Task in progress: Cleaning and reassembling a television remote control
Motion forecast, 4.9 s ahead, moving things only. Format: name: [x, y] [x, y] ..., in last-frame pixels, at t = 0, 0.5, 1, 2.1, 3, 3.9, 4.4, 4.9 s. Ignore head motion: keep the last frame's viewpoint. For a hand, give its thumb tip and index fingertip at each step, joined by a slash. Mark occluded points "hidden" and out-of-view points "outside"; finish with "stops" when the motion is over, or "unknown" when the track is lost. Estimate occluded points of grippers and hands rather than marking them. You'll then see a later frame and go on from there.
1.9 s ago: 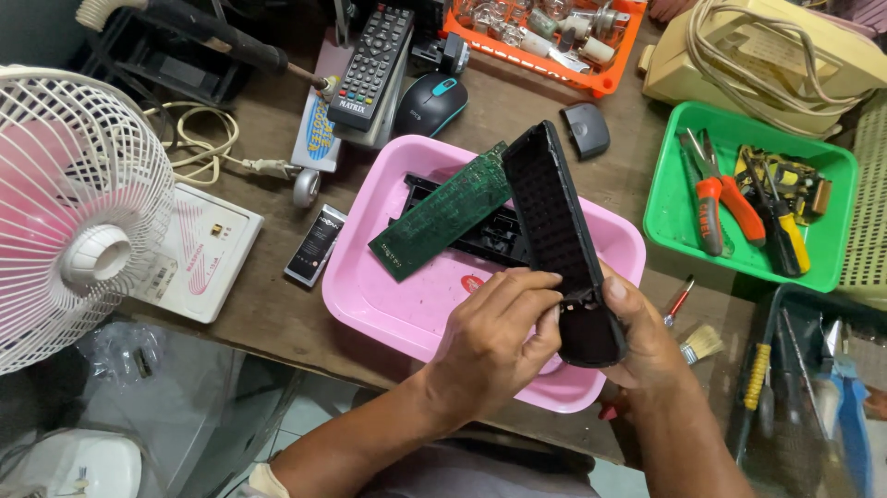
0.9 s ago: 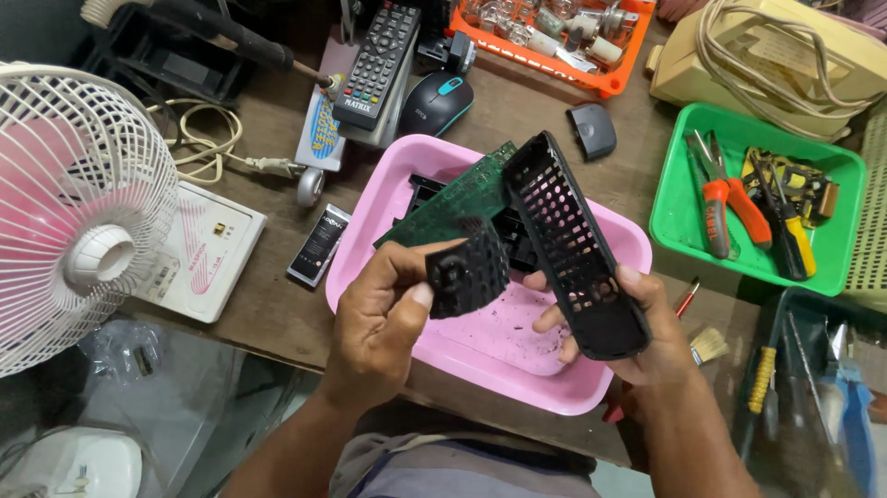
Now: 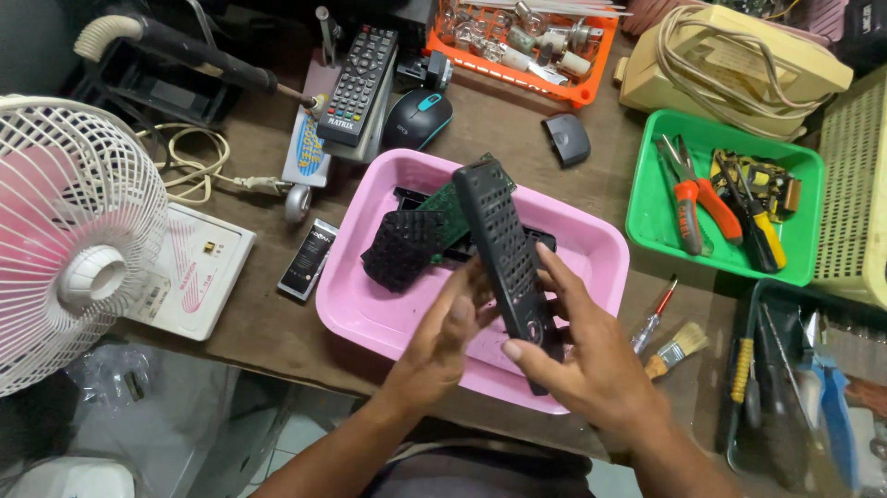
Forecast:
black remote front casing: [507, 263] [477, 249] [459, 238] [463, 256] [464, 267] [471, 268] [476, 274] [478, 274]
red and clear tester screwdriver: [654, 317] [654, 317] [654, 317] [654, 317] [666, 298] [695, 298] [665, 198] [662, 198]
wooden-handled paintbrush: [661, 362] [661, 362] [661, 362] [661, 362] [661, 362] [661, 362] [661, 362] [689, 333]
left hand: [462, 301]/[506, 250] [449, 248]/[521, 242] [413, 243]/[498, 229] [415, 251]/[501, 245] [421, 252]/[505, 256] [427, 254]/[508, 259] [433, 256]/[513, 264] [434, 253]/[514, 264]
right hand: [509, 348]/[541, 245] [648, 355]/[641, 329] [616, 363]/[639, 362] [652, 367]/[668, 365] [608, 329]/[625, 334] [686, 318]/[695, 335] [677, 213]/[688, 223] [669, 369]/[685, 358]

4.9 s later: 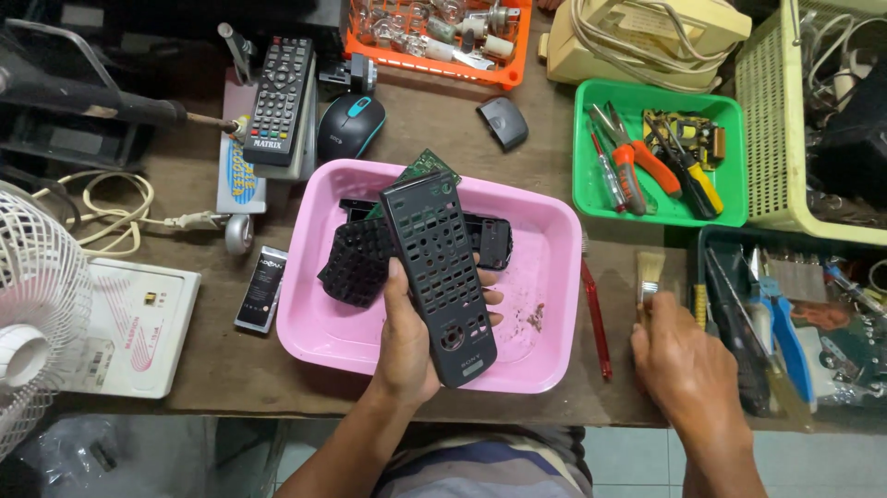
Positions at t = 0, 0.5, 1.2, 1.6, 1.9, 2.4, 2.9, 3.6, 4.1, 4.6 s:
black remote front casing: [439, 277] [443, 279] [433, 267] [413, 269] [413, 273] [408, 274] [413, 275] [412, 278] [438, 282] [432, 280]
wooden-handled paintbrush: [647, 297] [627, 170] [584, 176] stops
red toothbrush: [595, 311] [595, 311] [609, 294] [565, 348] [501, 384] [506, 359] [481, 377] [493, 384] [485, 376] [474, 373]
left hand: [390, 265]/[474, 259] [393, 265]/[478, 260] [382, 261]/[470, 246] [366, 274]/[453, 246] [367, 280]/[453, 249] [360, 283]/[452, 252] [363, 284]/[457, 254] [359, 280]/[455, 258] [384, 271]/[478, 274] [376, 268]/[472, 268]
right hand: [639, 330]/[652, 317] [630, 184]/[646, 163] [614, 316]/[626, 323] [583, 377]/[586, 366] [521, 410]/[502, 367] [521, 381]/[507, 346] [503, 402]/[488, 370] [523, 406]/[501, 377] [522, 387]/[484, 366] [494, 394]/[486, 371]

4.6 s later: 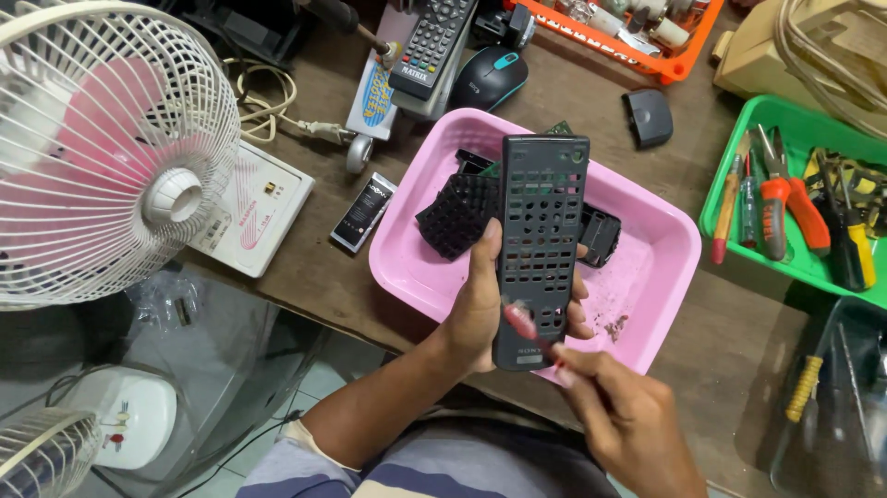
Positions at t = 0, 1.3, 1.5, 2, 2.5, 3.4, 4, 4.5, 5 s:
black remote front casing: [539, 252] [495, 233] [484, 241] [460, 238] [458, 242] [514, 239] [536, 245] stops
red toothbrush: [552, 356] [555, 354] [549, 359] [535, 368] [538, 370] [572, 358] [581, 355] [584, 338] [558, 350]
left hand: [490, 223]/[582, 254] [455, 261]/[548, 223] [447, 276]/[535, 228] [429, 281]/[515, 218] [427, 291]/[516, 224] [467, 237]/[563, 232] [488, 224]/[581, 244] stops
right hand: [559, 383]/[557, 359] [560, 376]/[558, 366] [557, 382]/[557, 371] [539, 389]/[540, 381] [543, 390]/[542, 380] [585, 374]/[578, 372] [599, 370]/[606, 381] [599, 353]/[600, 356] [573, 368]/[570, 363]

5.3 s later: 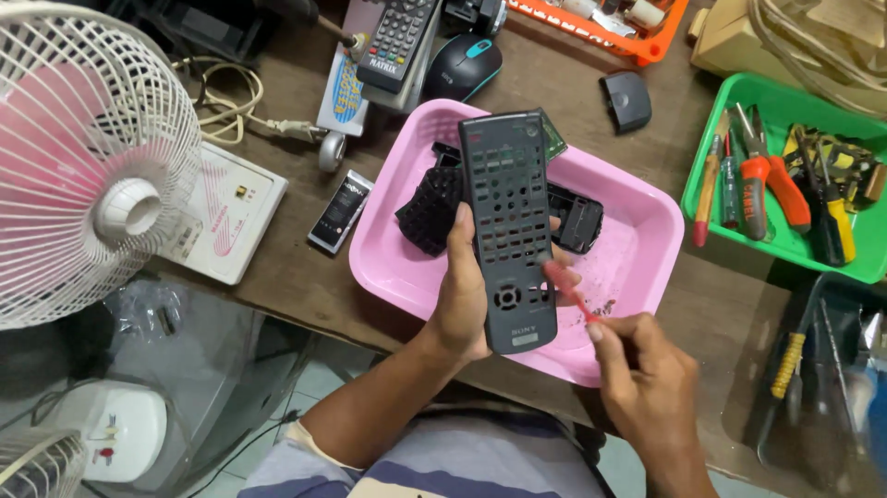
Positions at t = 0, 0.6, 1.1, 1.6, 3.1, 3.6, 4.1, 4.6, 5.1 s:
black remote front casing: [509, 231] [526, 246] [494, 234] [456, 225] [525, 229] [545, 229] stops
red toothbrush: [585, 311] [587, 327] [582, 339] [572, 347] [599, 349] [599, 337] [613, 337] [595, 332] [597, 333]
left hand: [458, 209]/[557, 225] [478, 224]/[569, 245] [442, 246]/[550, 227] [412, 236]/[518, 211] [476, 202]/[565, 229] [495, 205]/[582, 235] [491, 203]/[583, 232] [490, 187]/[584, 233] [495, 192]/[586, 236]
right hand: [598, 331]/[598, 336] [599, 347]/[599, 353] [591, 359]/[594, 362] [580, 367]/[582, 374] [624, 386]/[607, 352] [616, 375]/[606, 337] [635, 374]/[622, 335] [628, 366]/[609, 332] [628, 370]/[609, 334]

